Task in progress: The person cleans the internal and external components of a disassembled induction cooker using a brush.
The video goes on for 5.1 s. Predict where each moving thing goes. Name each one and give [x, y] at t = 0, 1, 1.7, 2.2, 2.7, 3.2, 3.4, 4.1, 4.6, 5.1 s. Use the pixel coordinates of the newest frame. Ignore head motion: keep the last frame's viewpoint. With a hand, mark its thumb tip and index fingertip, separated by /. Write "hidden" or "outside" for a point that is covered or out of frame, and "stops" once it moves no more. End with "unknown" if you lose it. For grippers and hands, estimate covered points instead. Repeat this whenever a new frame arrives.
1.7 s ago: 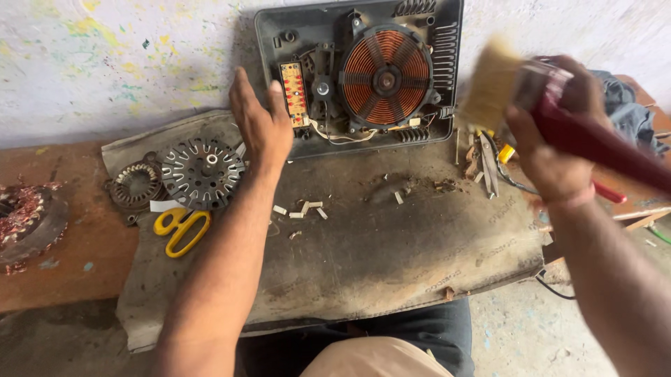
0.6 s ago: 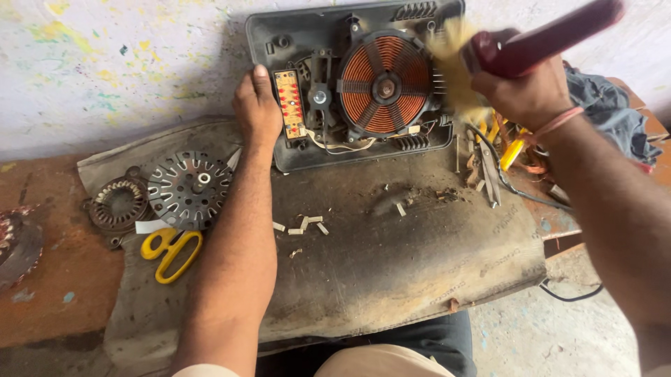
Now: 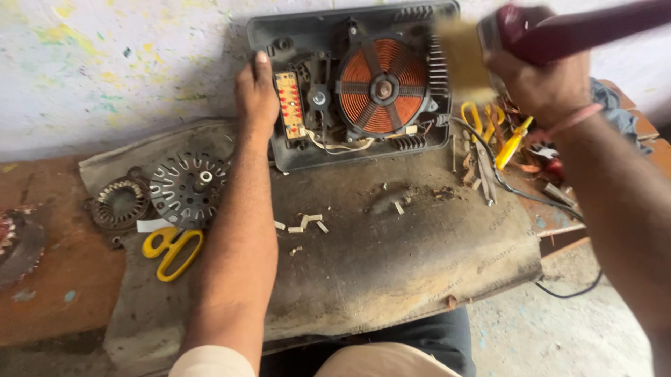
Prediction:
black induction cooker base with copper coil: [354, 86] [403, 125] [398, 218] [397, 220] stops
red-handled paintbrush: [508, 42] [593, 59] [577, 162] [402, 110] [364, 130] [319, 146] [366, 105] [301, 111] [338, 124] [419, 186]
left hand: [262, 54]/[276, 66] [269, 145]/[277, 117] [305, 280]/[311, 231] [307, 295]/[311, 233] [311, 293]/[315, 237] [311, 293]/[316, 236] [308, 293]/[315, 237] [310, 293]/[316, 235] [309, 290]/[316, 236] [315, 289]/[316, 236]
right hand: [485, 51]/[494, 36] [556, 93]/[599, 49] [495, 222]/[488, 179] [405, 148]/[377, 117] [382, 166]/[339, 136] [338, 174]/[314, 145] [364, 133]/[361, 115] [305, 141]/[288, 109] [354, 144]/[337, 114] [429, 214]/[408, 188]

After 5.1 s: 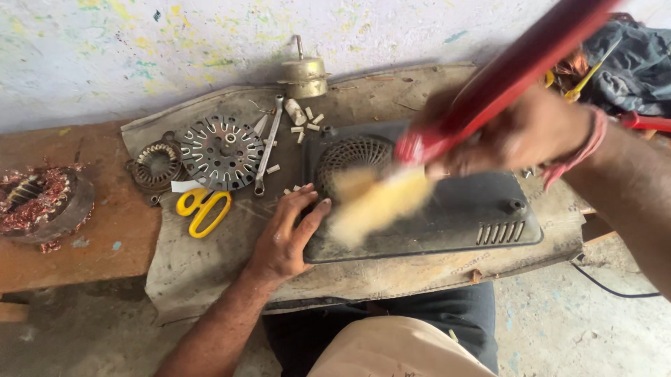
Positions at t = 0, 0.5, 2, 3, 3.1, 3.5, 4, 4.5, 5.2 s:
black induction cooker base with copper coil: [419, 191] [408, 182] [418, 193] [417, 194] [418, 189] [418, 187] [415, 194] [420, 193] [421, 190]
red-handled paintbrush: [430, 145] [450, 241] [375, 102] [382, 140] [409, 90] [418, 98] [394, 81] [426, 51] [597, 51]
left hand: [328, 254]/[329, 202] [336, 254]/[326, 197] [338, 256]/[328, 202] [331, 246]/[326, 206] [329, 245]/[329, 201] [325, 241]/[328, 200] [329, 257]/[328, 200] [335, 260]/[331, 202] [345, 255]/[331, 201]
right hand: [439, 175]/[418, 147] [456, 232]/[458, 227] [391, 130]/[365, 98] [376, 153]/[356, 144] [405, 120]/[394, 99] [423, 125]/[429, 106] [402, 99]/[411, 71] [424, 70]/[430, 44] [553, 67]/[559, 51]

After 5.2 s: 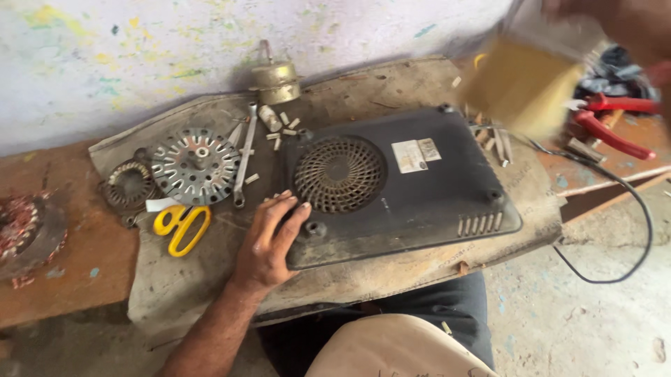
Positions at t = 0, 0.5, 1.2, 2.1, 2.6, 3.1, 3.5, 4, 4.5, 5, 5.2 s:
black induction cooker base with copper coil: [396, 188] [398, 193] [411, 159] [359, 47] [356, 57] [350, 49] [357, 72] [352, 70] [346, 69] [328, 79] [326, 78]
red-handled paintbrush: [556, 37] [644, 135] outside [646, 121] [662, 82] [603, 72] [610, 63] [590, 78] [586, 66] stops
left hand: [326, 260]/[306, 208] [323, 252]/[306, 208] [278, 194]/[283, 158] [223, 11]/[231, 31] [212, 16]/[225, 58] [169, 4]/[191, 40] [138, 3]/[172, 41] [181, 6]/[196, 26] [189, 17]/[207, 62] [180, 16]/[194, 67] [182, 10]/[195, 66]
right hand: [516, 55]/[521, 39] [597, 134]/[600, 113] outside/[670, 101] outside [631, 87]/outside [588, 81]/[597, 53] [591, 76]/[613, 36] [579, 112]/[600, 51] [541, 198]/[537, 191] [562, 159]/[556, 161] [523, 91]/[523, 87]

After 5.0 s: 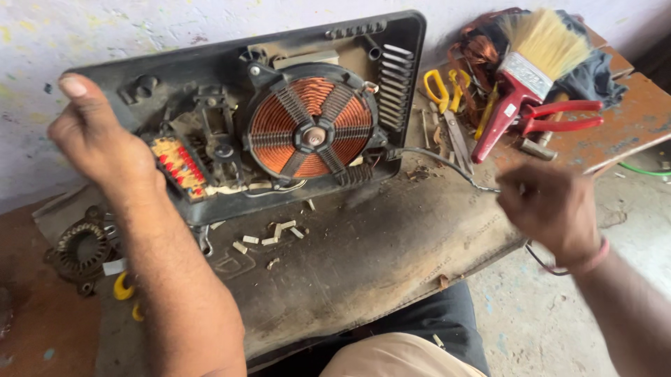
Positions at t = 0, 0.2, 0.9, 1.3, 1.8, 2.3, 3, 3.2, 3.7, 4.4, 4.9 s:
black induction cooker base with copper coil: [262, 124] [260, 125] [259, 118] [268, 132] [274, 137] [279, 138] [278, 135] [280, 136] [282, 131] [293, 101] [287, 102]
left hand: [71, 90]/[105, 136] [70, 86]/[105, 136] [37, 101]/[93, 146] [42, 99]/[91, 142] [50, 101]/[93, 151] [62, 103]/[100, 138] [78, 91]/[116, 139] [82, 89]/[121, 139] [84, 85]/[121, 134] [64, 96]/[110, 109] [63, 97]/[112, 103]
right hand: [506, 178]/[501, 179] [463, 107]/[463, 103] [401, 75]/[400, 69] [395, 152]/[380, 128] [376, 167]/[364, 149] [372, 164]/[365, 152] [452, 141]/[441, 136] [449, 144]/[439, 137] [456, 96]/[426, 94] [482, 65]/[440, 67] [466, 64]/[435, 55]

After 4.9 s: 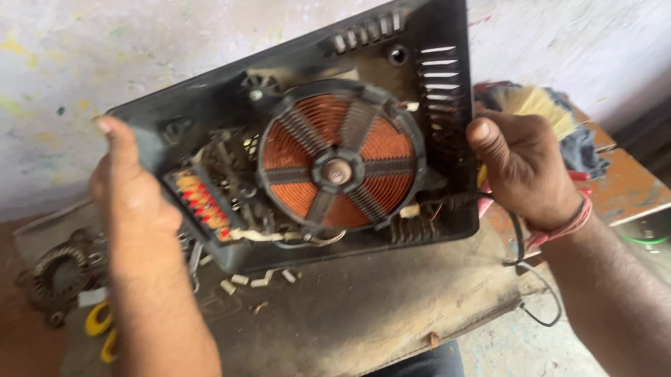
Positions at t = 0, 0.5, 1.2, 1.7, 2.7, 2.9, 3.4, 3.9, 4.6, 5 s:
black induction cooker base with copper coil: [312, 147] [324, 152] [329, 160] [283, 258] [310, 144] [305, 138] [298, 140] [299, 137] [296, 133] [291, 135]
red-handled paintbrush: [529, 107] [529, 107] [529, 107] [529, 107] [529, 107] [529, 107] [511, 161] [510, 167] [521, 163] [570, 100]
left hand: [104, 119]/[140, 128] [76, 134]/[128, 104] [50, 167]/[109, 133] outside/[99, 172] [146, 118]/[167, 163] [147, 114]/[168, 158] [170, 103]/[188, 135] [172, 96]/[188, 127] [185, 103]/[197, 120] [183, 108]/[195, 121]
right hand: [477, 134]/[446, 122] [490, 159]/[469, 140] [490, 197]/[472, 165] [515, 280]/[509, 238] [431, 125]/[432, 142] [413, 107]/[415, 119] [508, 164]/[478, 138] [511, 160]/[489, 132] [528, 151]/[498, 135] [536, 137]/[552, 116]

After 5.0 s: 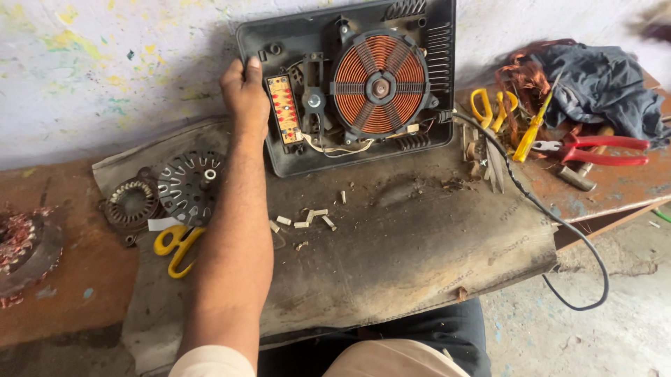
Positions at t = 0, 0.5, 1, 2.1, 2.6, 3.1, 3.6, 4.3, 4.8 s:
red-handled paintbrush: [655, 26] [390, 56] [344, 105] hidden [292, 127] [306, 152] [299, 153] [395, 141] [545, 181]
right hand: [608, 87]/[631, 64] [451, 91]/[472, 74] [419, 142]/[437, 142] [412, 129]/[423, 115] [387, 159]/[393, 122] [363, 162]/[367, 136] [379, 162]/[381, 142] [461, 160]/[469, 145] [523, 186]/[562, 167]

